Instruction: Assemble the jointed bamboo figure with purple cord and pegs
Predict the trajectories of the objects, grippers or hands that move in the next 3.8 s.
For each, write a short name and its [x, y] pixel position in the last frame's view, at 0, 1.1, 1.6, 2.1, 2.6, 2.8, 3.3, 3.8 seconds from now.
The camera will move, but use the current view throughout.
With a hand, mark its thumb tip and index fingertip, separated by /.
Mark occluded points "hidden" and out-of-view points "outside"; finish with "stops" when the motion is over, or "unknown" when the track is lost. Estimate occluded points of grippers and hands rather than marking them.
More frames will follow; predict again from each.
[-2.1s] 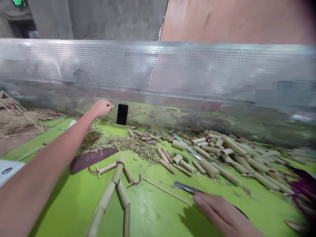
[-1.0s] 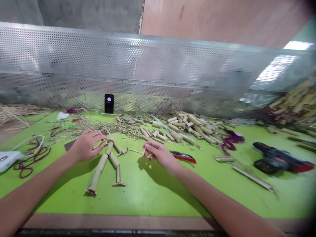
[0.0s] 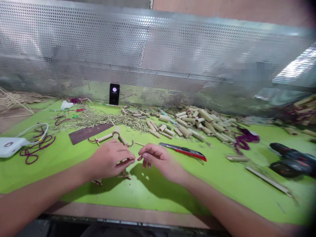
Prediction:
short thin bamboo peg: [138, 158] [134, 164] [132, 169] [132, 169] [132, 178] [139, 155] [137, 157] [136, 159]
left hand: [135, 160]/[134, 162] [129, 165]/[126, 170] [127, 168]/[124, 172] [126, 168]/[124, 172] [125, 158]/[123, 163] [129, 154]/[128, 155] [133, 158]/[133, 159] [131, 157]/[133, 160]
right hand: [140, 153]/[140, 156] [137, 162]/[138, 165] [137, 165]/[137, 168] [137, 167]/[136, 170] [137, 171]/[135, 175] [140, 154]/[140, 156] [139, 157]/[138, 159] [139, 158]/[138, 161]

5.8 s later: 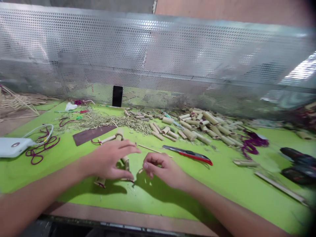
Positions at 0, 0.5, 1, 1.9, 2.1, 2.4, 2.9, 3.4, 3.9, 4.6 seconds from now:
red and black utility knife: [190, 155] [190, 155] [190, 155] [180, 145] [178, 140] [176, 154] [174, 163] [171, 161] [175, 152] [168, 164]
short thin bamboo peg: [141, 171] [137, 177] [132, 162] [131, 162] [139, 167] [140, 164] hidden hidden hidden [143, 169]
left hand: [134, 175]/[139, 153] [139, 192]/[144, 172] [133, 176]/[134, 159] [135, 172]/[133, 158] [142, 179]/[139, 164] [146, 175]/[138, 162] [142, 165]/[136, 163] [139, 161]/[135, 157] [148, 163]/[137, 169] [145, 177]/[143, 169]
right hand: [141, 164]/[146, 172] [135, 177]/[143, 177] [156, 144]/[160, 155] [177, 146]/[175, 146] [171, 139]/[170, 142] [166, 145]/[168, 150] [160, 155]/[164, 161] [158, 154]/[161, 159] [165, 146]/[169, 152] [164, 167]/[167, 171]

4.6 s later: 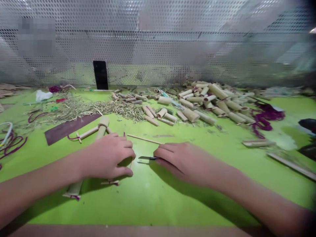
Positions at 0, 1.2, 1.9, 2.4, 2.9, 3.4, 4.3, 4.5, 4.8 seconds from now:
red and black utility knife: [160, 159] [152, 181] [152, 181] [151, 181] [146, 181] [142, 180] [154, 181] [152, 179] [150, 178]
short thin bamboo peg: [131, 164] [135, 183] [136, 182] [135, 184] [132, 182] [131, 181] [140, 181] [139, 181] [138, 180]
left hand: [134, 174]/[132, 163] [138, 199]/[132, 180] [132, 200]/[127, 177] [129, 178]/[125, 186] [121, 185]/[120, 182] [135, 190]/[129, 180] [143, 191]/[137, 180] [143, 190]/[135, 180] [140, 190]/[133, 180]
right hand: [158, 158]/[161, 162] [155, 180]/[158, 186] [160, 180]/[158, 187] [154, 179]/[159, 188] [150, 179]/[154, 188] [152, 179]/[150, 185] [168, 179]/[161, 186] [166, 180]/[158, 186] [162, 177]/[158, 187]

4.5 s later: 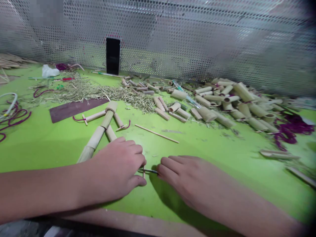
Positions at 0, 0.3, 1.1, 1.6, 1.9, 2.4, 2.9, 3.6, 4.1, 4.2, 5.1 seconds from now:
red and black utility knife: [156, 172] [154, 171] [144, 171] [188, 142] [185, 141] [178, 154] [154, 169] [149, 169] stops
short thin bamboo peg: [143, 172] [142, 171] [138, 171] [135, 171] [134, 171] [131, 170] [138, 171] [138, 169] stops
left hand: [146, 182]/[139, 171] [143, 181]/[136, 170] [141, 183]/[131, 168] [139, 176]/[143, 176] [139, 171]/[142, 177] [129, 175]/[139, 171] [143, 184]/[141, 166] [144, 182]/[139, 167] [143, 184]/[139, 166] [142, 184]/[138, 166] [143, 181]/[139, 165]
right hand: [172, 176]/[163, 181] [167, 173]/[162, 181] [153, 174]/[152, 176] [179, 139]/[178, 144] [178, 138]/[179, 144] [174, 150]/[176, 158] [162, 170]/[161, 172] [160, 174]/[155, 175] [152, 168]/[156, 170] stops

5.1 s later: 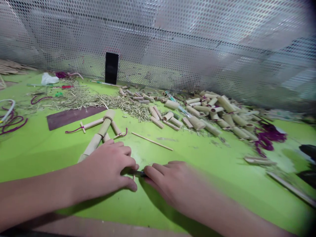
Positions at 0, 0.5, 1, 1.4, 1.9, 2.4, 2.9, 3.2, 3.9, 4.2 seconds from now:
right hand: [149, 177]/[151, 179] [145, 174]/[150, 176] [145, 174]/[150, 175] [145, 175]/[150, 176] [143, 176]/[148, 178] [142, 173]/[146, 174] [142, 174]/[148, 176] [143, 175]/[149, 177] [143, 172]/[149, 175] [142, 173]/[149, 175]

